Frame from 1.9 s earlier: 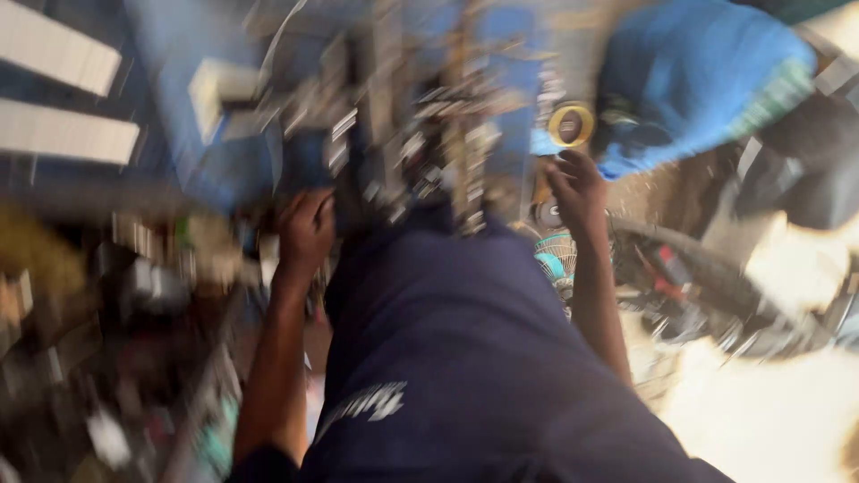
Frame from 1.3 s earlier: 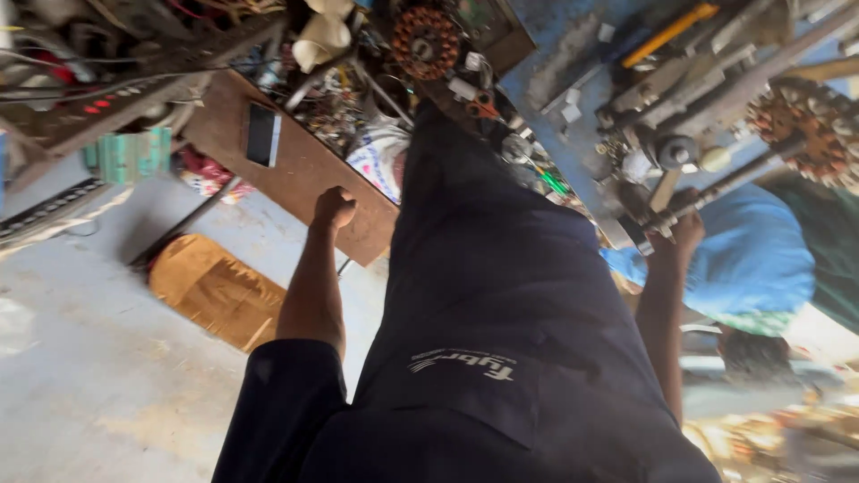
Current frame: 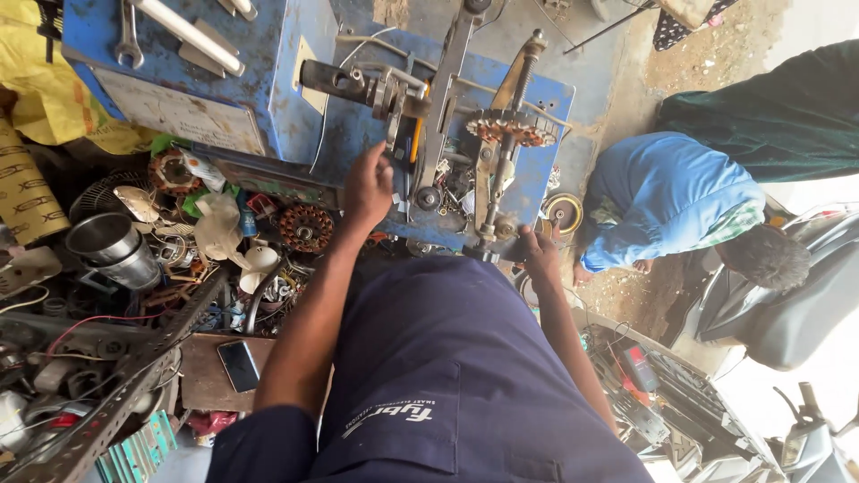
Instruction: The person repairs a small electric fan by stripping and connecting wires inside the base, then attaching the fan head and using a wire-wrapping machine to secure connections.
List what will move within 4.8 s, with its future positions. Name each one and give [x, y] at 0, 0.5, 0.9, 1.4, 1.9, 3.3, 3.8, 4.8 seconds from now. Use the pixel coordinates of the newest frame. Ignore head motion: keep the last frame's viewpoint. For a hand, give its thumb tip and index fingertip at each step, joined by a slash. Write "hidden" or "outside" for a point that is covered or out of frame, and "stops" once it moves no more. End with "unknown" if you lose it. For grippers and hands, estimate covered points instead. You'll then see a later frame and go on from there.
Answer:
left hand: [392, 159]/[388, 133] [290, 176]/[290, 164] [263, 157]/[261, 149] [398, 155]/[392, 107] [399, 154]/[390, 111] [398, 151]/[390, 102] [387, 189]/[387, 161] [394, 171]/[398, 151]
right hand: [523, 219]/[515, 231] [522, 216]/[518, 232] [521, 215]/[521, 226] [566, 150]/[538, 146] [561, 134]/[520, 135] [535, 129]/[497, 131] [498, 175]/[504, 161] [499, 191]/[516, 187]

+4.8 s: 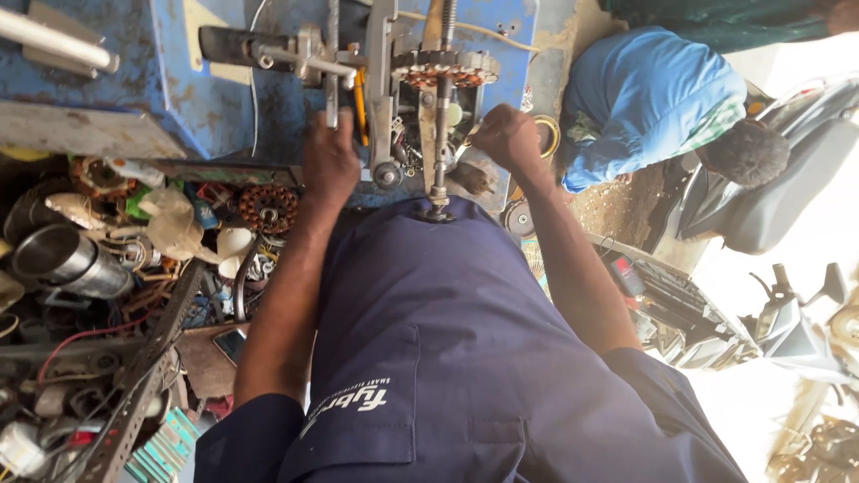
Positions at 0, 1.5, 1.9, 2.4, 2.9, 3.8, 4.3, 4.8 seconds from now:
yellow utility knife: [360, 105] [388, 199] [397, 197] [409, 194] stops
left hand: [348, 134]/[348, 110] [359, 208]/[363, 204] [425, 180]/[430, 176] [332, 136]/[326, 100] [358, 96]/[351, 68] [397, 144]/[390, 147] [416, 151]/[407, 145] [414, 155]/[403, 155]
right hand: [467, 136]/[485, 128] [474, 150]/[470, 140] [495, 151]/[496, 139] [508, 118]/[516, 96] [521, 105]/[530, 77] [486, 151]/[489, 102] [447, 163]/[438, 155] [452, 164]/[441, 158]

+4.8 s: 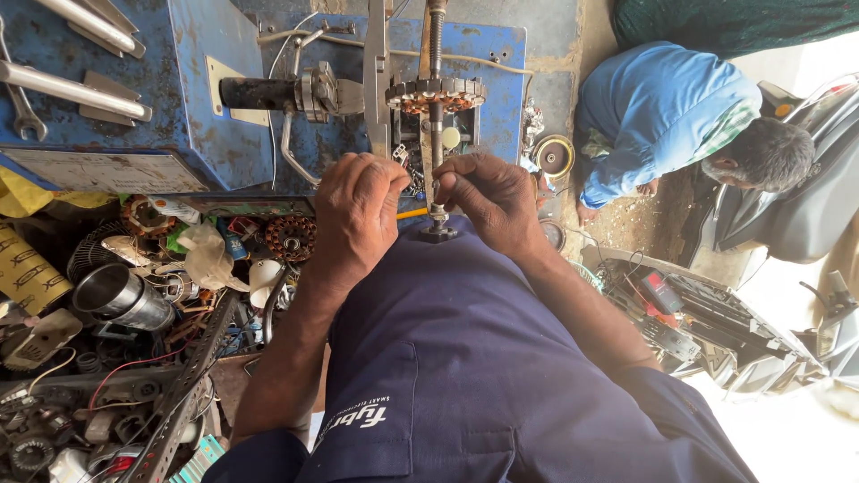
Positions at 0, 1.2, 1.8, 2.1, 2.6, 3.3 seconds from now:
left hand: [409, 174]/[398, 175] [416, 199]/[420, 187] [419, 205]/[417, 195] [419, 199]/[415, 193] [413, 195]/[408, 194] [415, 226]/[412, 224]
right hand: [447, 181]/[438, 176] [454, 236]/[446, 151] [455, 241]/[450, 159] [455, 228]/[452, 151] [446, 224]/[439, 149] [442, 244]/[437, 195]

